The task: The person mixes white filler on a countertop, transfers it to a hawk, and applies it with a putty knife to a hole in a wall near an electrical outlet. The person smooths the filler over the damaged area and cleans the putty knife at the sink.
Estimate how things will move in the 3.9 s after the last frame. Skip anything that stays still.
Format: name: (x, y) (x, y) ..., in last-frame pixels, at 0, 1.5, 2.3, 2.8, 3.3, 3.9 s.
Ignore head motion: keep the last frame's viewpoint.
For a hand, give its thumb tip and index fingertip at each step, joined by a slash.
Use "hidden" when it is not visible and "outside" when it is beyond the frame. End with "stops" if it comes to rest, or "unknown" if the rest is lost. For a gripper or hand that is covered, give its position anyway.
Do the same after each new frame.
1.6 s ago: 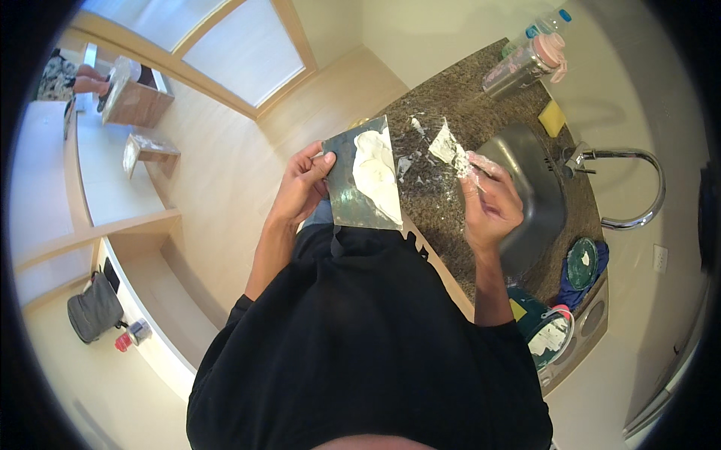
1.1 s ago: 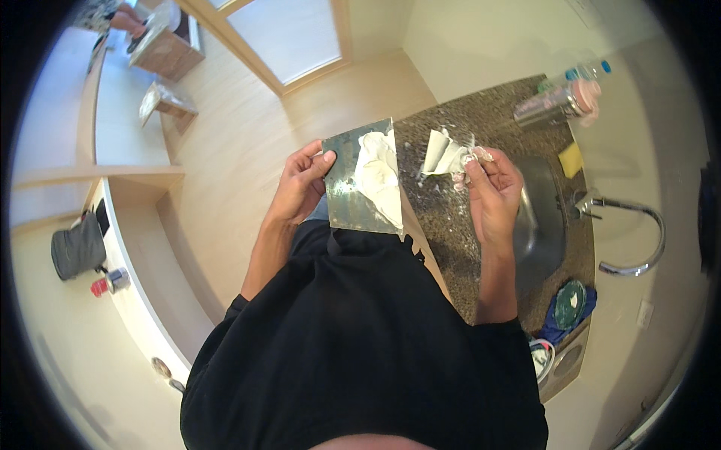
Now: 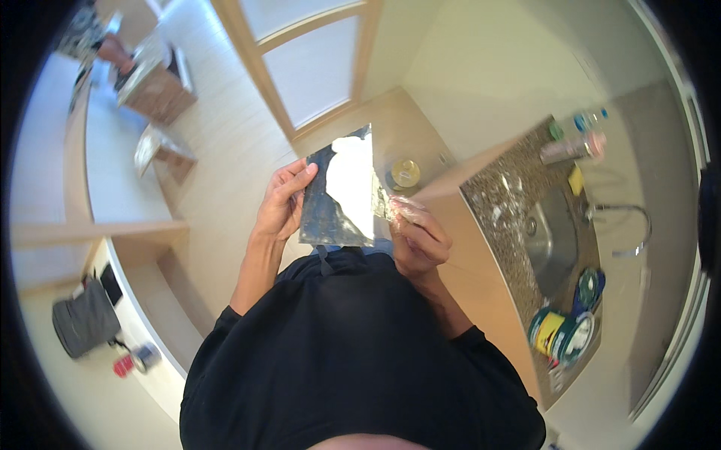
square metal hawk plate with white filler: (339, 189) (480, 203) stops
small putty knife: (385, 205) (552, 259) (561, 249) (549, 242) (532, 241) (529, 241)
left hand: (312, 166)/(326, 162) (461, 174)/(447, 162) (586, 213)/(593, 216) (549, 240)/(547, 239) (527, 238)/(527, 235) (529, 240)/(527, 239)
right hand: (389, 218)/(392, 217) (551, 268)/(553, 265) (559, 257)/(563, 255) (549, 248)/(553, 247) (538, 241)/(539, 240) (536, 235)/(532, 239)

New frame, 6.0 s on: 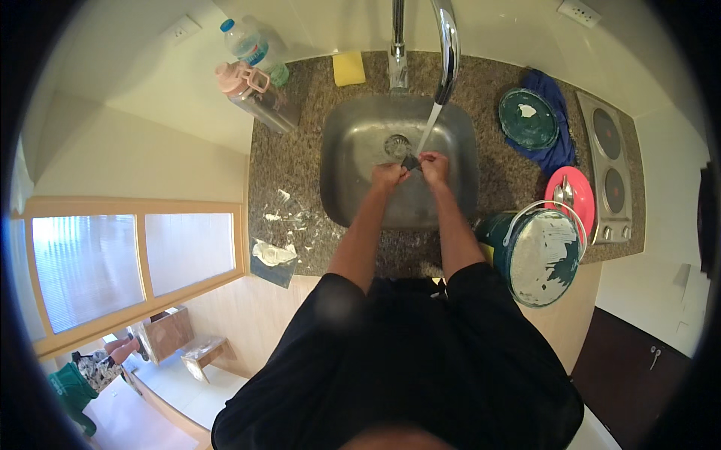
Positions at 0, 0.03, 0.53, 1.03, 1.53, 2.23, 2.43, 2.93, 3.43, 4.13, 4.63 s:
small putty knife: (411, 163) (410, 162) (413, 157) (415, 151) (418, 145) (422, 155) (421, 155) (421, 149) (416, 155) (407, 165) (439, 136)
left hand: (403, 164)/(402, 163) (402, 166)/(402, 165) (406, 145)/(408, 150) (426, 144)/(422, 147) (417, 148)/(415, 145) (420, 156)/(417, 152) (419, 155)/(416, 151) (420, 149)/(418, 147) (422, 160)/(418, 156) (393, 165)/(391, 163) (422, 213)/(420, 194)
right hand: (420, 154)/(418, 155) (421, 155)/(420, 155) (414, 139)/(414, 137) (427, 132)/(426, 125) (422, 117)/(416, 116) (417, 130)/(418, 129) (421, 131)/(421, 132) (420, 143)/(423, 141) (411, 59)/(423, 67) (405, 151)/(401, 161) (437, 138)/(443, 130)

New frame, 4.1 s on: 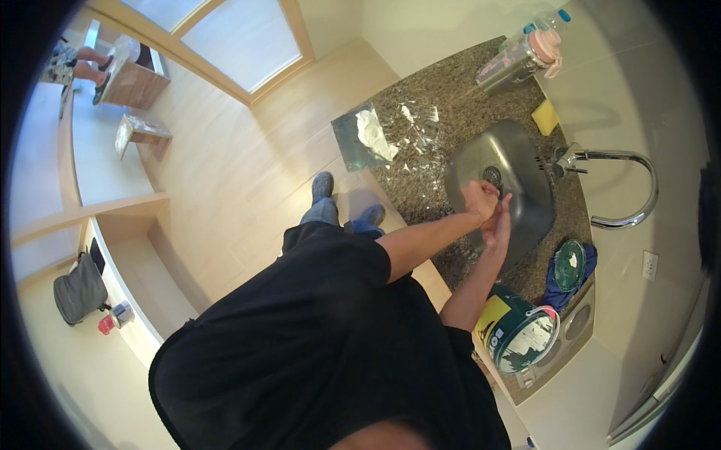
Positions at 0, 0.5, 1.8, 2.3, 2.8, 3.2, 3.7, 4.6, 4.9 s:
square metal hawk plate with white filler: (364, 137) (364, 137) (362, 138) (293, 120) (100, 168) (88, 142) (95, 58) hidden hidden
small putty knife: (497, 202) (519, 210) (520, 204) (534, 210) (343, 92) (233, 119) (142, 47) outside outside
left hand: (496, 193)/(495, 190) (482, 241)/(493, 229) (351, 145)/(349, 147) (292, 134)/(293, 135) (119, 178)/(119, 179) (101, 160)/(100, 161) (99, 74)/(98, 75) outside unknown
right hand: (506, 194)/(490, 193) (518, 209)/(524, 210) (519, 204)/(523, 202) (530, 206)/(535, 204) (344, 93)/(355, 85) (233, 121)/(235, 116) (144, 45)/(146, 44) outside outside

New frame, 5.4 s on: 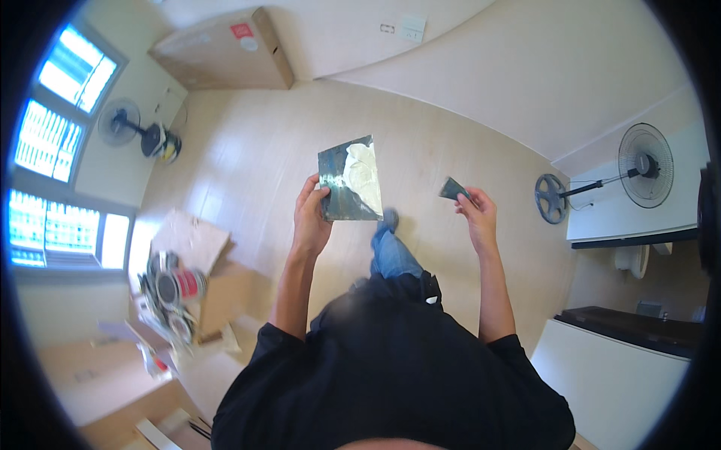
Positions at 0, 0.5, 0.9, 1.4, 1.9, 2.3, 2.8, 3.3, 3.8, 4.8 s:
square metal hawk plate with white filler: (350, 180) (338, 48) (358, 49) (367, 70) (372, 76) (372, 75) (372, 71) (357, 72) stops
small putty knife: (455, 191) (405, 115) (374, 41) (371, 66) (372, 73) (377, 74) (377, 64) (405, 39) (412, 29) (410, 33)
left hand: (325, 187)/(328, 171) (324, 48)/(329, 45) (350, 43)/(358, 44) (361, 65)/(367, 65) (366, 72)/(371, 72) (367, 71)/(371, 71) (363, 68)/(368, 67) (348, 68)/(353, 67) stops
right hand: (459, 198)/(460, 193) (408, 116)/(409, 116) (381, 46)/(379, 37) (374, 71)/(373, 64) (378, 77)/(375, 71) (379, 73)/(381, 74) (382, 64)/(382, 63) (404, 43)/(408, 41) (403, 31)/(408, 29) (404, 35)/(410, 35)

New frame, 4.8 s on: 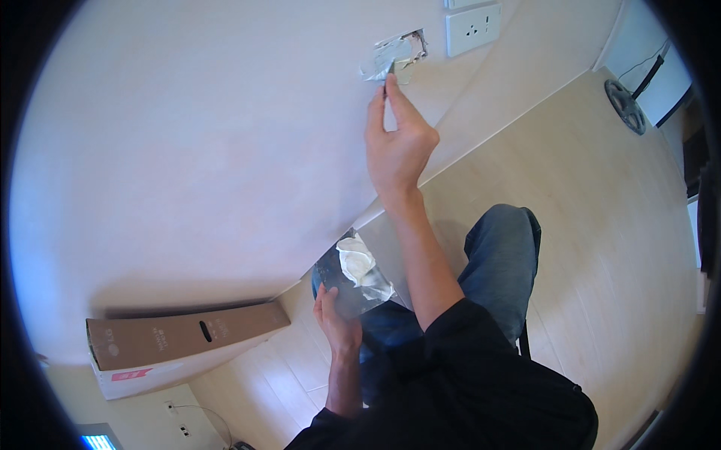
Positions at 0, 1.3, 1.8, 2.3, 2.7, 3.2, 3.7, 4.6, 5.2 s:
square metal hawk plate with white filler: (354, 274) (349, 275) (348, 276) (345, 276) (347, 275) (361, 256) (390, 248) (381, 249) (375, 254)
small putty knife: (389, 73) (414, 80) (424, 65) (403, 68) (422, 90) (395, 241) (396, 254) (433, 93) (403, 55)
left hand: (333, 288)/(335, 276) (327, 290)/(328, 278) (323, 292)/(325, 282) (322, 294)/(323, 282) (321, 293)/(324, 280) (333, 270)/(337, 252) (370, 256)/(372, 239) (358, 261)/(362, 250) (354, 269)/(354, 257)
right hand: (381, 94)/(392, 77) (415, 97)/(424, 83) (413, 90)/(430, 70) (398, 101)/(406, 79) (418, 116)/(428, 98) (418, 233)/(407, 228) (415, 253)/(399, 252) (444, 105)/(446, 93) (386, 86)/(397, 64)

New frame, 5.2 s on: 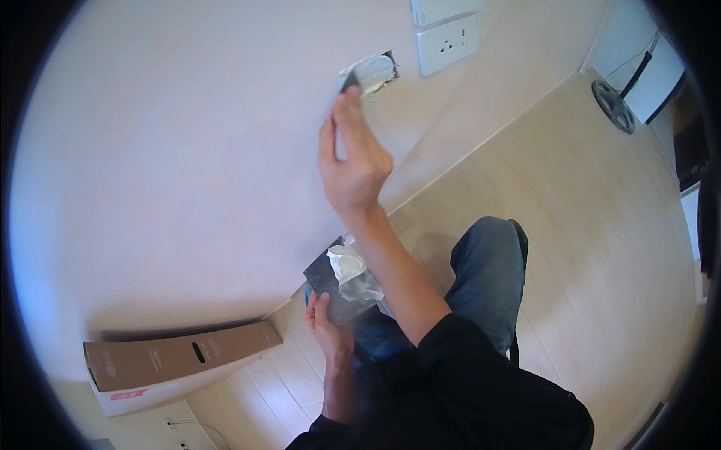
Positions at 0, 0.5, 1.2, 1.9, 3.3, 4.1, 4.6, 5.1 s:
square metal hawk plate with white filler: (344, 280) (345, 280) (343, 282) (372, 244) (374, 255) (388, 254) (375, 244) (371, 222)
small putty knife: (350, 83) (383, 64) (378, 79) (381, 212) (394, 261) (420, 262) (421, 251) (399, 212)
left hand: (323, 295)/(324, 283) (323, 295)/(325, 284) (321, 298)/(323, 286) (340, 252)/(349, 233) (342, 259)/(350, 242) (360, 257)/(370, 251) (359, 256)/(362, 241) (341, 243)/(346, 222)
right hand: (336, 118)/(344, 94) (373, 94)/(383, 72) (365, 112)/(372, 91) (407, 209)/(395, 194) (435, 259)/(408, 257) (425, 244)/(411, 241) (432, 235)/(425, 230) (411, 199)/(399, 192)

